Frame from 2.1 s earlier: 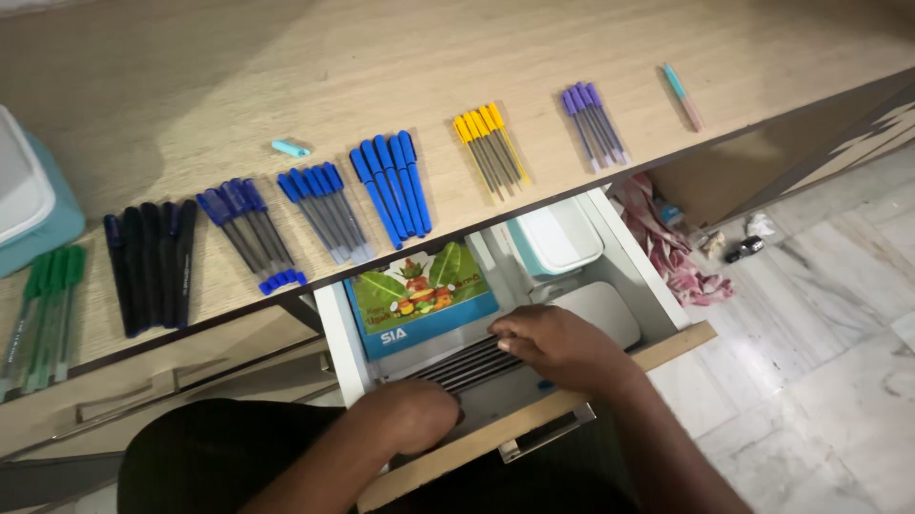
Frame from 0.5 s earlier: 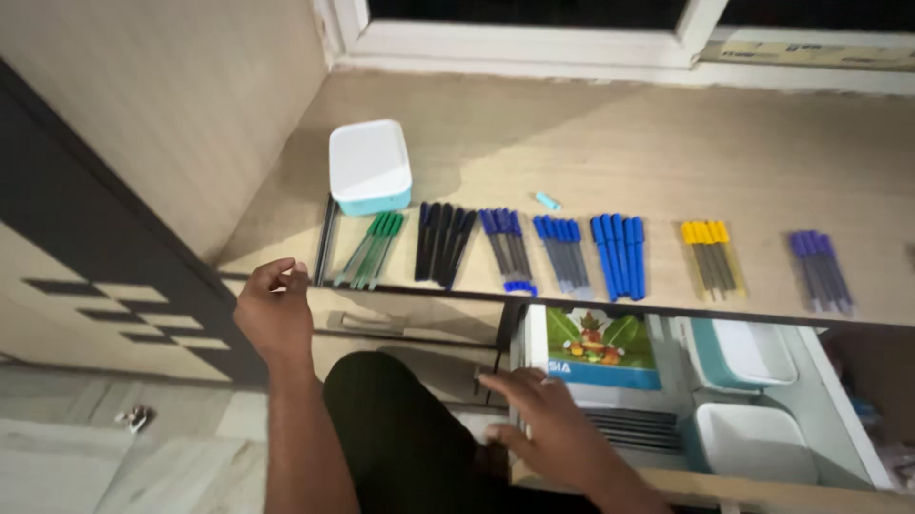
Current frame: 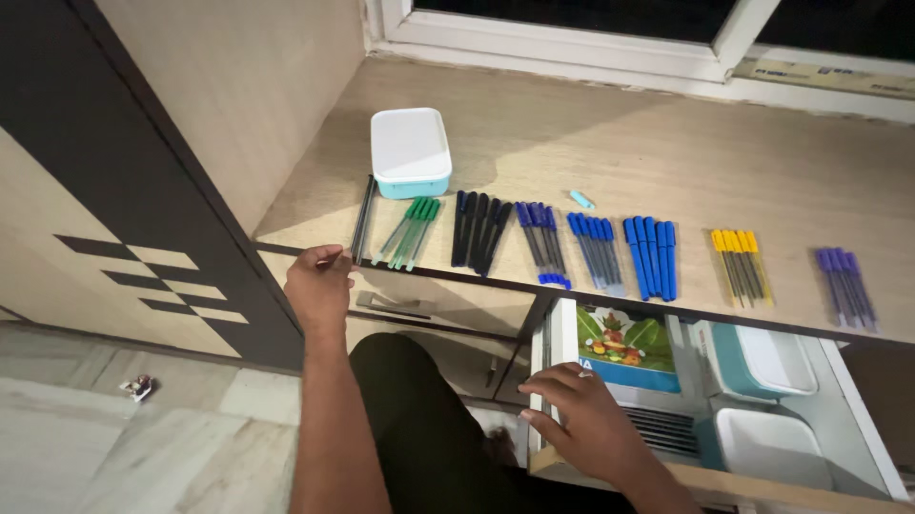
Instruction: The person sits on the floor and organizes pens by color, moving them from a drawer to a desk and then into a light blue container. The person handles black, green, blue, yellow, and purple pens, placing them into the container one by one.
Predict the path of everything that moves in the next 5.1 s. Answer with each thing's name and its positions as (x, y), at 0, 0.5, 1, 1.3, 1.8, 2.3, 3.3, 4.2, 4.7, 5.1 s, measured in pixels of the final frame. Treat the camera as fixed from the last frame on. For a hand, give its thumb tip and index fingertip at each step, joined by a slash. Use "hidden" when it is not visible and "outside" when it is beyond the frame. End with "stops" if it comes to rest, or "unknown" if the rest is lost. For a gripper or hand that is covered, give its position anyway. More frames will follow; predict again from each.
dark grey pencil: (360, 220) (361, 157) (682, 277) (677, 356) (693, 408) (691, 447) (690, 438) hidden hidden hidden
left hand: (344, 254)/(342, 248) (368, 234)/(349, 218) (629, 345)/(635, 335) (645, 374)/(644, 355) (664, 413)/(670, 411) (647, 445)/(644, 446) (624, 454)/(621, 462) (538, 291)/(541, 294) (363, 261)/(352, 261) (338, 272)/(333, 270)
right hand: (524, 418)/(524, 391) (534, 414)/(533, 388) (643, 355)/(636, 325) (690, 357)/(684, 350) (722, 427)/(717, 409) (737, 404)/(730, 379) (734, 416)/(730, 388) (662, 422)/(655, 395) (500, 427)/(495, 392) (501, 434)/(497, 401)

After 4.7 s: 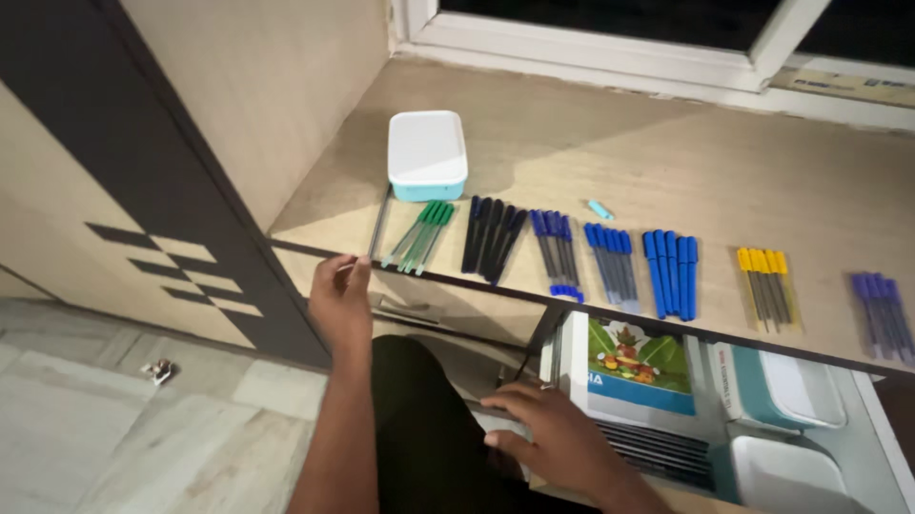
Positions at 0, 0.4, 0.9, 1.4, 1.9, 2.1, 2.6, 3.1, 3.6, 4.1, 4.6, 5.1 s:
dark grey pencil: (379, 224) (356, 233) (525, 226) (746, 384) (673, 418) (668, 431) (676, 455) (685, 463) (693, 470) hidden hidden hidden
left hand: (362, 263)/(352, 263) (337, 273)/(333, 271) (513, 316)/(513, 294) (641, 419)/(640, 405) (658, 407)/(662, 387) (655, 410)/(660, 390) (626, 447)/(627, 444) (636, 460)/(631, 468) (627, 480)/(617, 486) (632, 479)/(623, 488) (636, 480)/(628, 490) (641, 462)/(630, 463)
right hand: (488, 440)/(486, 403) (489, 448)/(488, 413) (556, 378)/(558, 335) (730, 390)/(718, 377) (689, 458)/(681, 443) (687, 469)/(680, 448) (691, 457)/(696, 449) (706, 432)/(705, 418) (705, 435)/(705, 426) (706, 484)/(699, 490) (710, 451)/(704, 456) (731, 412)/(722, 404)

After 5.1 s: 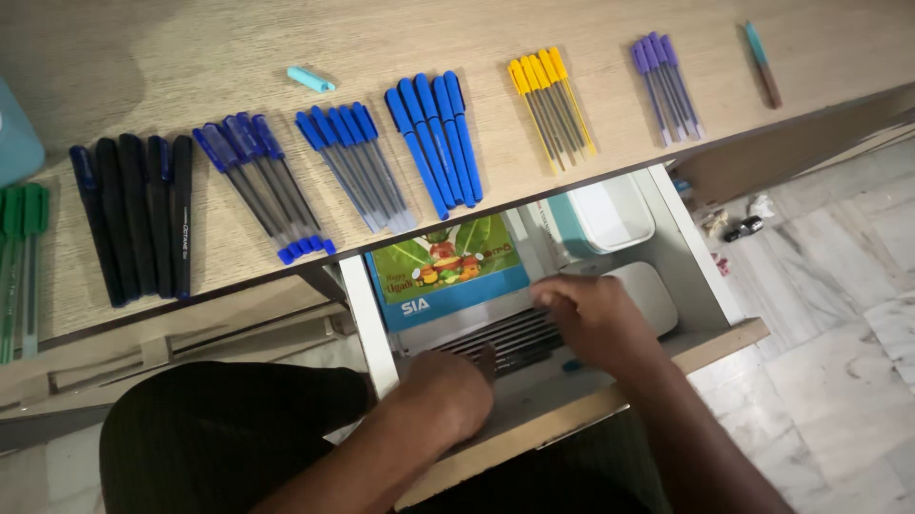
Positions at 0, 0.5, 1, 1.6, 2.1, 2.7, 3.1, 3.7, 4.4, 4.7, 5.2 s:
bunch of black pencils: (503, 344) (507, 341) (507, 344) (504, 347) (502, 350) (497, 342) (494, 350) (493, 364) stops
left hand: (477, 376)/(471, 372) (462, 379)/(459, 331) (459, 378)/(456, 363) (448, 398)/(450, 388) (482, 406)/(479, 388) (504, 392)/(480, 380) (522, 387)/(484, 382) (472, 365)/(494, 321) (472, 376)/(463, 372) (489, 392)/(457, 383) (481, 387)/(469, 376)
right hand: (545, 297)/(536, 287) (559, 297)/(543, 284) (563, 300)/(545, 285) (568, 301)/(548, 287) (560, 302)/(544, 289) (548, 300)/(540, 290) (543, 308)/(537, 299) (560, 320)/(542, 301) (524, 345)/(521, 325) (523, 350)/(523, 332) (523, 363)/(522, 337)

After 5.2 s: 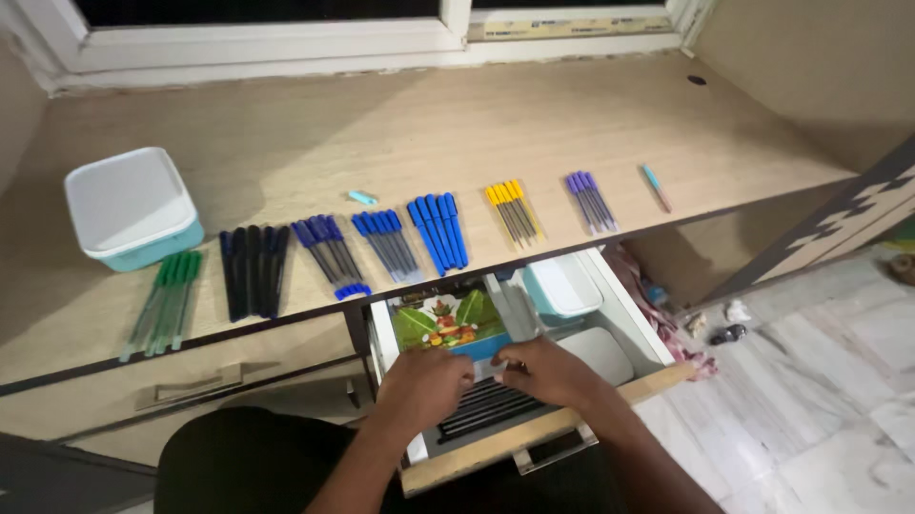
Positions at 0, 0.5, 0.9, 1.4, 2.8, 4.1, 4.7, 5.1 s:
light blue pen cap: (362, 197) (362, 197) (362, 197) (362, 197) (487, 348) (460, 346) (496, 366) (602, 222)
light blue and pink pen: (655, 187) (655, 187) (655, 187) (655, 187) (670, 208) (519, 343) (527, 363) (620, 256)
left hand: (470, 387)/(461, 383) (465, 399)/(468, 359) (459, 390)/(452, 393) (455, 341)/(454, 347) (489, 343)/(492, 337) (479, 345)/(483, 338) (495, 366)/(497, 360) (490, 348)/(485, 343)
right hand: (502, 381)/(501, 365) (503, 382)/(499, 371) (500, 380)/(500, 366) (506, 363)/(503, 351) (694, 235)/(695, 240) (567, 340)/(564, 335) (560, 361)/(559, 352) (649, 301)/(640, 306)

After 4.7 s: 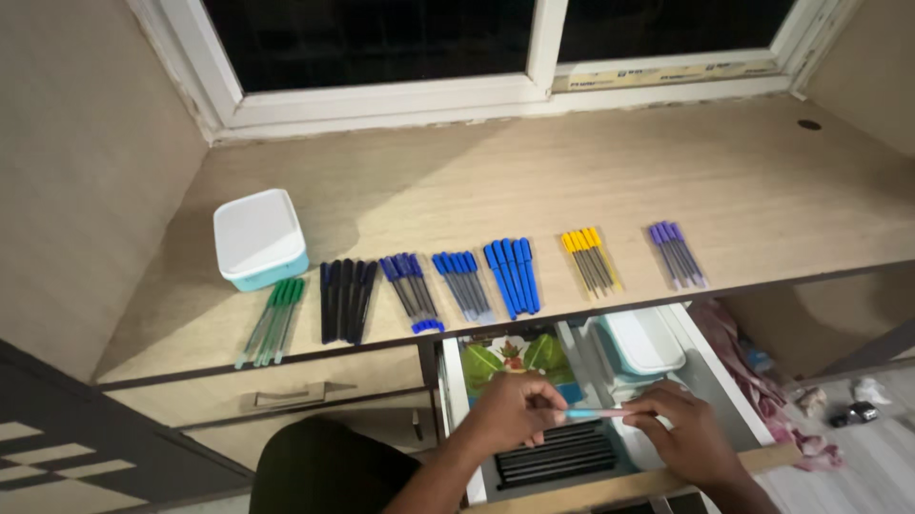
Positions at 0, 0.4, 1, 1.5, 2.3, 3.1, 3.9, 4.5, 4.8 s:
light blue pen cap: (560, 414) (679, 271) (704, 220) stops
light blue and pink pen: (593, 414) (701, 308) (714, 237) stops
light blue plastic container: (263, 250) (263, 250) (263, 250) (263, 250) (443, 235) (605, 354) (677, 385) (655, 385) (653, 399)
white container lid: (259, 234) (259, 234) (259, 234) (259, 234) (425, 225) (586, 323) (601, 377) (578, 405) (588, 403)
left hand: (559, 413)/(560, 408) (554, 394)/(549, 389) (556, 457)/(566, 444) (364, 264)/(329, 226) (458, 305)/(405, 235) (566, 415)/(557, 331) (558, 422)/(555, 385) (528, 383)/(533, 386) (528, 376)/(525, 345)
right hand: (630, 417)/(629, 406) (734, 360)/(724, 364) (724, 252)/(732, 255) (570, 313)/(567, 299) (543, 339)/(527, 299) (677, 342)/(627, 309) (748, 370)/(704, 342) (720, 358)/(671, 353) (709, 353)/(658, 349)

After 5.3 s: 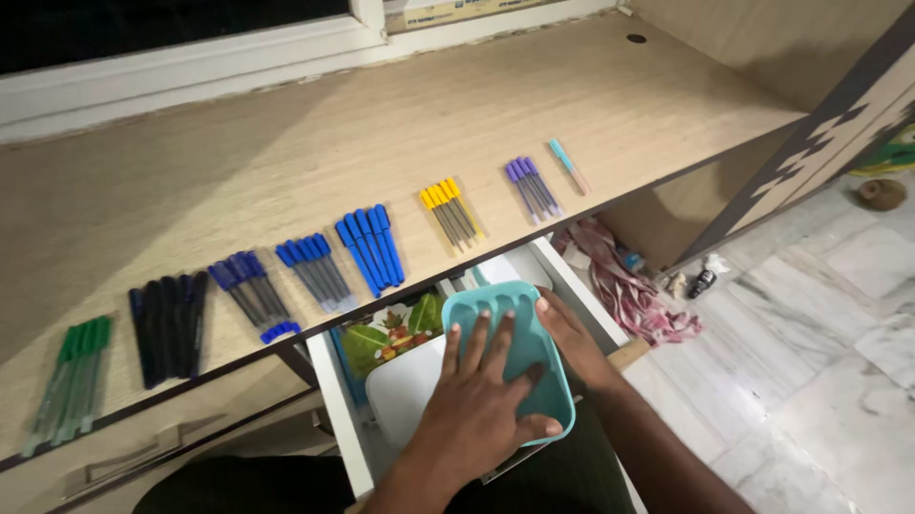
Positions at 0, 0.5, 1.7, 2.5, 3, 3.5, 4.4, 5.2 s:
bunch of black pencils: (446, 421) (446, 421) (463, 417) (468, 416) (464, 423) (447, 431) stops
light blue pen cap: (556, 147) (556, 147) (556, 147) (556, 147) (556, 147) (556, 147) (558, 145) (637, 145)
light blue and pink pen: (569, 167) (569, 167) (569, 167) (569, 167) (569, 167) (569, 167) (569, 161) (639, 169)
light blue plastic container: (510, 363) (541, 326) hidden hidden hidden (510, 331) (484, 329) (474, 325)
left hand: (564, 429)/(541, 372) (467, 334)/(451, 341) (441, 423)/(457, 402) (443, 443)/(452, 404) (435, 431)/(452, 401) (438, 356)/(455, 339) (437, 373)/(442, 333) (434, 372)/(432, 328)
right hand: (541, 302)/(513, 298) (600, 286)/(550, 275) unknown

